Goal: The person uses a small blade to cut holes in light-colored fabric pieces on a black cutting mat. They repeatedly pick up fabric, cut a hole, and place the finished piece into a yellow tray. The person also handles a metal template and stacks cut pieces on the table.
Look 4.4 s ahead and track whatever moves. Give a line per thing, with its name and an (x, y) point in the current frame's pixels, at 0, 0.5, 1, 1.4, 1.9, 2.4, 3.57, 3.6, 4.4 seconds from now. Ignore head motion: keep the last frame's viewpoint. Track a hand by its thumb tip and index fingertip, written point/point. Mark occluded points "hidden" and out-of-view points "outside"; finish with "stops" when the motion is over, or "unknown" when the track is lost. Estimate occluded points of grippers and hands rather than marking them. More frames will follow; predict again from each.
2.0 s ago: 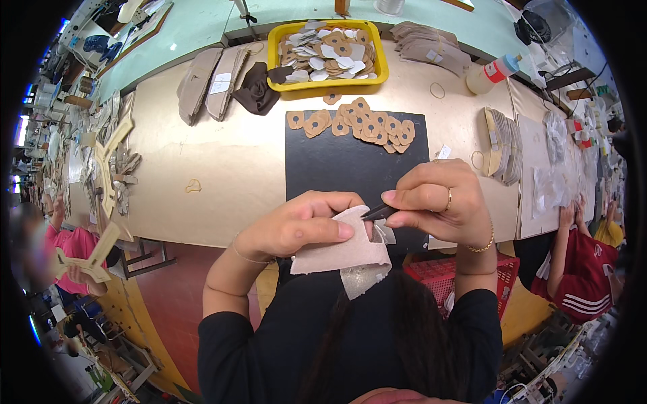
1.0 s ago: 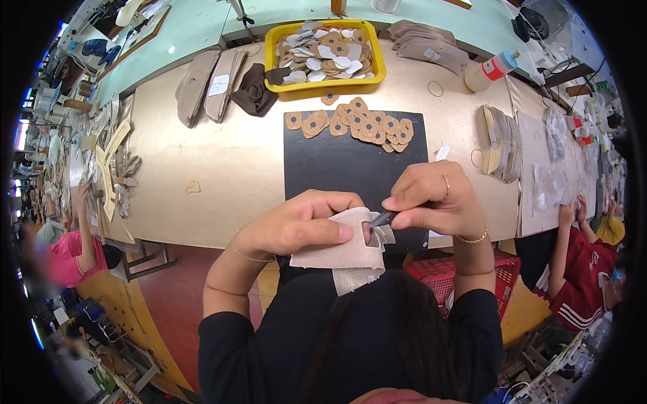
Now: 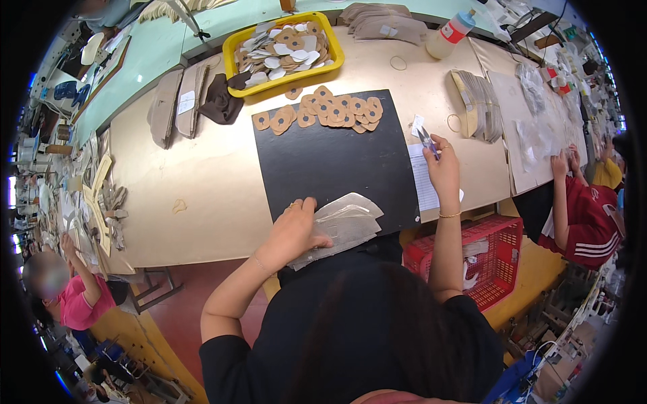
stack of metallic beige fabric pieces: (336, 228) (322, 194) (282, 156) (288, 150) (280, 156) stops
metallic beige fabric piece with hole: (338, 234) (325, 200) (286, 163) (291, 158) (292, 157) (292, 157) (282, 167) (282, 166) (259, 170)
left hand: (330, 243)/(313, 206) (315, 216)/(290, 193) (268, 168)/(252, 142) (270, 166)/(260, 144) (274, 170)/(267, 151) (261, 176)/(255, 157) (250, 179)/(249, 170) (249, 179)/(247, 170) (225, 182)/(219, 155)
right hand: (424, 148)/(431, 137) (393, 154)/(396, 139) (399, 168)/(400, 154) (366, 118)/(364, 105) (288, 94)/(286, 94) (271, 98)/(269, 97) (313, 127)/(303, 125) (321, 136)/(310, 135) (312, 193)/(307, 186)

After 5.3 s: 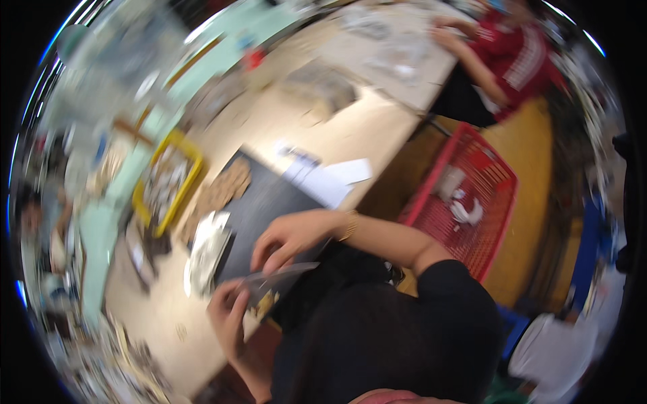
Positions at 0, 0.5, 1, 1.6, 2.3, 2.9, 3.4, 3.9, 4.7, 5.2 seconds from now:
metallic beige fabric piece with hole: (265, 280) (280, 268) (278, 265) (274, 262) (268, 254) stops
small tan patch with dark dot: (189, 205) (189, 205) (262, 255) (268, 254) stops
left hand: (243, 294)/(238, 283) (274, 278)/(272, 270) (279, 277)/(271, 266) (273, 274)/(266, 265) (271, 265)/(262, 259) stops
right hand: (271, 270)/(260, 270) (291, 255)/(288, 249) (283, 251)/(286, 248) (282, 249)/(284, 243) (279, 244)/(272, 234) stops

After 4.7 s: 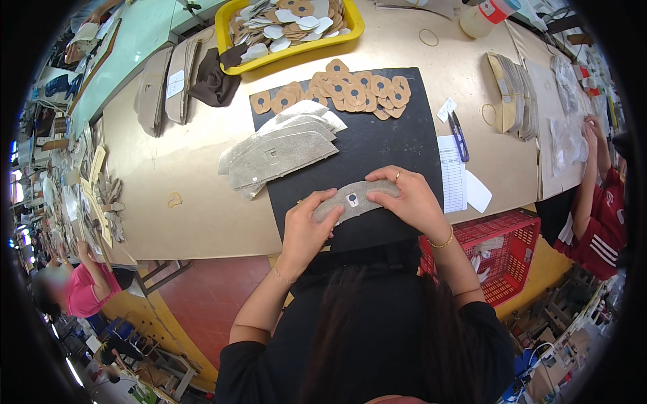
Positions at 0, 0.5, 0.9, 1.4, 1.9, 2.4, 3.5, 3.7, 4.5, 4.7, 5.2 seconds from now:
metallic beige fabric piece with hole: (354, 200) (354, 199) (353, 199) (354, 199) (350, 196) (353, 202) (354, 213) stops
left hand: (342, 209)/(335, 193) (342, 208)/(335, 192) (342, 208)/(335, 193) (343, 210)/(336, 194) (343, 220)/(352, 204) (319, 214)/(328, 197) outside outside outside outside outside
right hand: (371, 195)/(371, 178) (370, 196)/(371, 178) (371, 195)/(371, 178) (371, 194)/(371, 179) (373, 202)/(350, 191) (376, 194)/(365, 167) unknown

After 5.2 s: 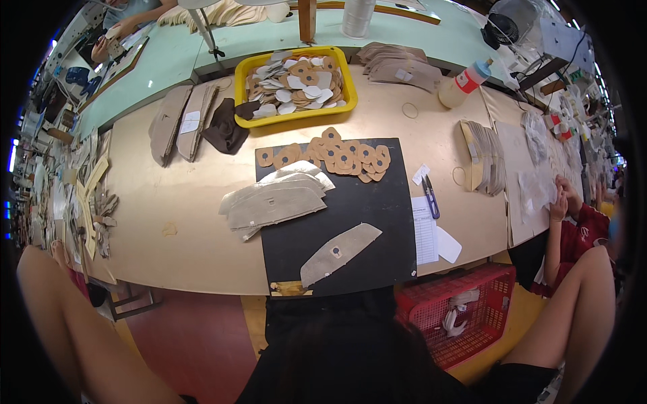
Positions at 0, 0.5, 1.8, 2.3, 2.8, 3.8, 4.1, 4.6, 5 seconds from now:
metallic beige fabric piece with hole: (339, 252) (339, 252) (339, 252) (337, 253) (361, 232) (444, 186) stops
metallic beige fabric piece with hole: (275, 206) (275, 206) (275, 206) (275, 206) (275, 206) (273, 200) (290, 229) (339, 266) (339, 269)
small tan patch with dark dot: hidden hidden hidden hidden hidden (379, 165) (341, 236) (338, 240) (339, 242)

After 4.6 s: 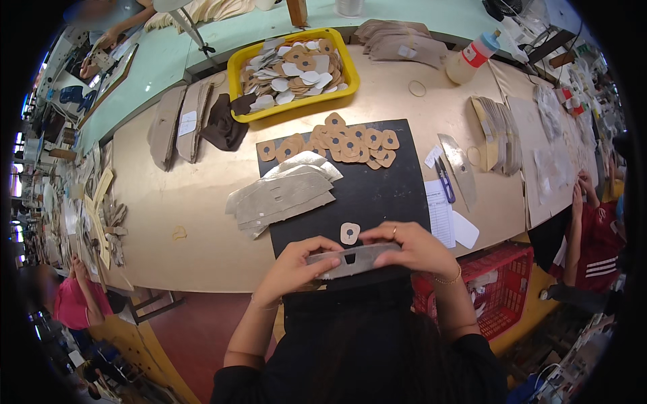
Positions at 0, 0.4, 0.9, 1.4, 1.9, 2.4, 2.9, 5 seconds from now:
metallic beige fabric piece with hole: (352, 260) (352, 261) (353, 244) (353, 241) (355, 241) (353, 235) stops
left hand: (339, 263)/(338, 255) (340, 265)/(338, 260) (342, 250)/(334, 236) (341, 248)/(334, 233) (342, 247)/(337, 231) (340, 243)/(334, 229) (339, 242)/(334, 229) (344, 263)/(353, 247)
right hand: (372, 257)/(365, 237) (369, 256)/(368, 251) (370, 242)/(372, 229) (370, 238)/(372, 221) (371, 239)/(374, 224) (371, 235)/(374, 220) (370, 234)/(372, 218) (377, 243)/(355, 230)

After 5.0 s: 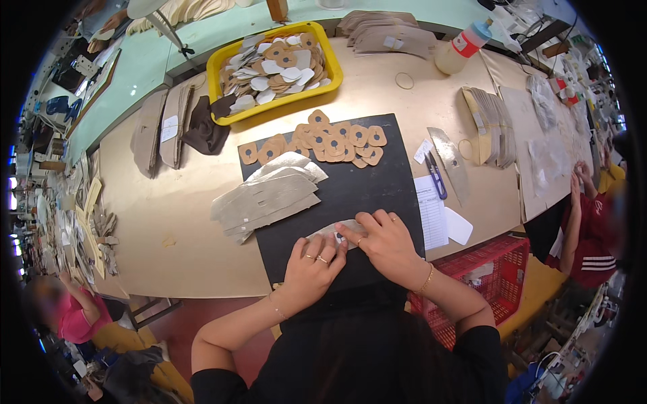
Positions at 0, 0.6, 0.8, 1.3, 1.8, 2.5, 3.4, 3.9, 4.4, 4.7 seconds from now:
metallic beige fabric piece with hole: (337, 233) (447, 163) (444, 153) (445, 161) stops
metallic beige fabric piece with hole: (267, 201) (267, 201) (267, 201) (264, 212) (326, 288) (349, 243) (344, 236) (341, 223) stops
small tan patch with dark dot: (339, 238) (452, 161) stops
small tan patch with dark dot: hidden hidden hidden (366, 137) (342, 224) stops
left hand: (333, 260)/(342, 244) (256, 207)/(239, 186) (256, 207)/(242, 189) (261, 230)/(260, 224) (319, 283)/(317, 273) (337, 248)/(333, 231) (332, 241)/(327, 222) (327, 228)/(321, 214) stops
right hand: (366, 239)/(343, 227) (456, 182)/(465, 170) (423, 172)/(431, 155) (363, 140)/(365, 127) (344, 222)/(342, 209) (370, 239)/(367, 228) (367, 231)/(366, 218) (363, 222)/(365, 208) stops

